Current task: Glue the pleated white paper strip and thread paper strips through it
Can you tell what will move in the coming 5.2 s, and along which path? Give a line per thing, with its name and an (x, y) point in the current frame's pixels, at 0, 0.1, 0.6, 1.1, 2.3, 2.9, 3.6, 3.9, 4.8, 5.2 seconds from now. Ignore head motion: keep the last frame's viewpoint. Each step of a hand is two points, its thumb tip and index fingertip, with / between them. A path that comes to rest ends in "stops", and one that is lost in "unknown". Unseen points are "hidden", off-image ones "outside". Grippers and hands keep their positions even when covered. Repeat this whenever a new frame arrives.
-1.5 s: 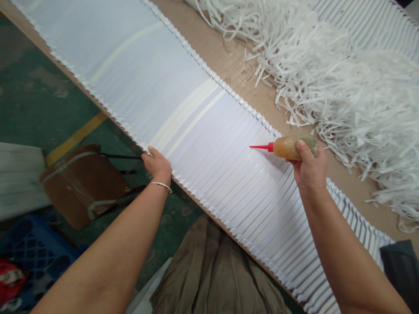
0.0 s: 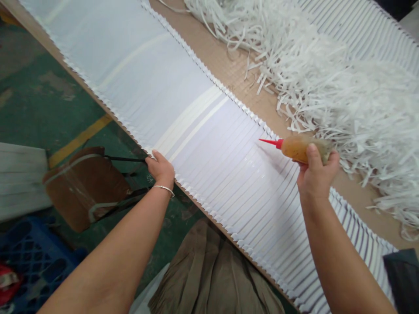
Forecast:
glue squeeze bottle with red nozzle: (302, 148) (300, 140) (293, 139) (272, 169) (297, 145) (287, 134) (256, 172) (238, 189) (290, 129) (280, 133)
right hand: (310, 148)/(321, 146) (312, 133)/(318, 137) (299, 132)/(309, 135) (277, 165)/(287, 162) (299, 145)/(318, 141) (295, 127)/(305, 129) (260, 170)/(274, 166) (237, 189)/(254, 180) (300, 119)/(308, 124) (288, 125)/(296, 127)

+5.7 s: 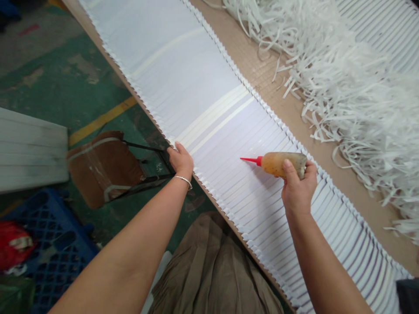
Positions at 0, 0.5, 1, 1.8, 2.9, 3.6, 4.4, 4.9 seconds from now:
glue squeeze bottle with red nozzle: (280, 165) (247, 188) (315, 143) (299, 137) (255, 182) (304, 151) (302, 119) (283, 135)
right hand: (286, 162)/(297, 160) (246, 190)/(263, 179) (322, 142)/(339, 141) (310, 130)/(317, 132) (247, 193)/(272, 174) (328, 145)/(322, 150) (312, 109)/(318, 116) (293, 127)/(300, 132)

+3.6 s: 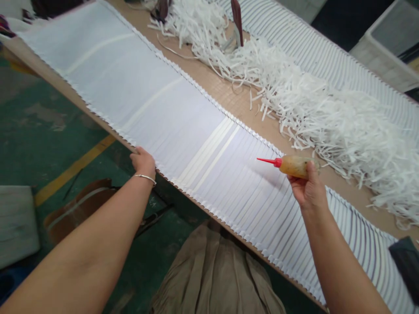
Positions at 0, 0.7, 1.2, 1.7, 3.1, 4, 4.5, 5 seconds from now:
glue squeeze bottle with red nozzle: (294, 167) (284, 139) (275, 156) (258, 184) (280, 138) (253, 183) (242, 196) (280, 137)
right hand: (310, 161)/(306, 162) (290, 132)/(295, 134) (281, 150)/(286, 151) (258, 186)/(269, 178) (284, 131)/(292, 134) (255, 182)/(266, 175) (238, 207)/(255, 184) (284, 131)/(293, 133)

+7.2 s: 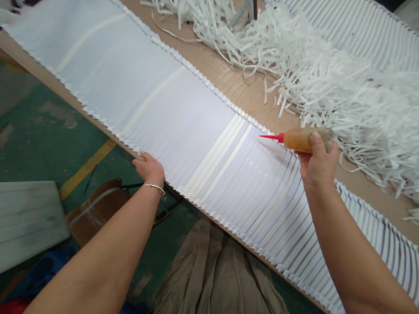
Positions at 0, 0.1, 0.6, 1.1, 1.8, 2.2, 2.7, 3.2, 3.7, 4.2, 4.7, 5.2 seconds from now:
glue squeeze bottle with red nozzle: (304, 140) (301, 135) (290, 140) (273, 167) (243, 210) (291, 172) (292, 129) (283, 142) (264, 174) (240, 203) (280, 167) (287, 126)
right hand: (316, 133)/(322, 135) (312, 127)/(318, 130) (298, 133)/(305, 133) unknown

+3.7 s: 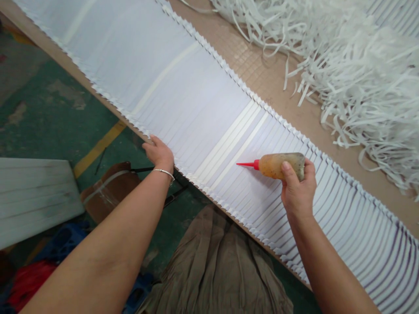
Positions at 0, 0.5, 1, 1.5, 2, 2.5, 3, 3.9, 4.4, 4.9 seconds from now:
glue squeeze bottle with red nozzle: (278, 166) (252, 194) (301, 159) (309, 116) (298, 132) (270, 165) (245, 192) (303, 108) (294, 114) (274, 140)
right hand: (284, 165)/(296, 158) (250, 199)/(269, 182) (292, 166)/(329, 150) (320, 108)/(331, 110) (308, 123)/(317, 124) (274, 165)/(287, 157) (244, 195)/(261, 179) (316, 99)/(324, 103) (300, 105)/(314, 106) (280, 136)/(291, 131)

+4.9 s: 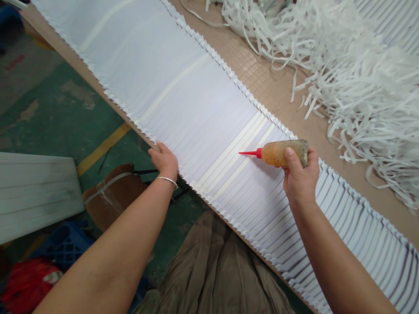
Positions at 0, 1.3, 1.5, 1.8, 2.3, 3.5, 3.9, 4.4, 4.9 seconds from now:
glue squeeze bottle with red nozzle: (281, 154) (316, 136) (315, 128) (308, 128) hidden (302, 160) (308, 120) (299, 122) (277, 149)
right hand: (288, 152)/(298, 146) (325, 130)/(335, 131) (326, 120)/(333, 123) (319, 120)/(328, 122) unknown

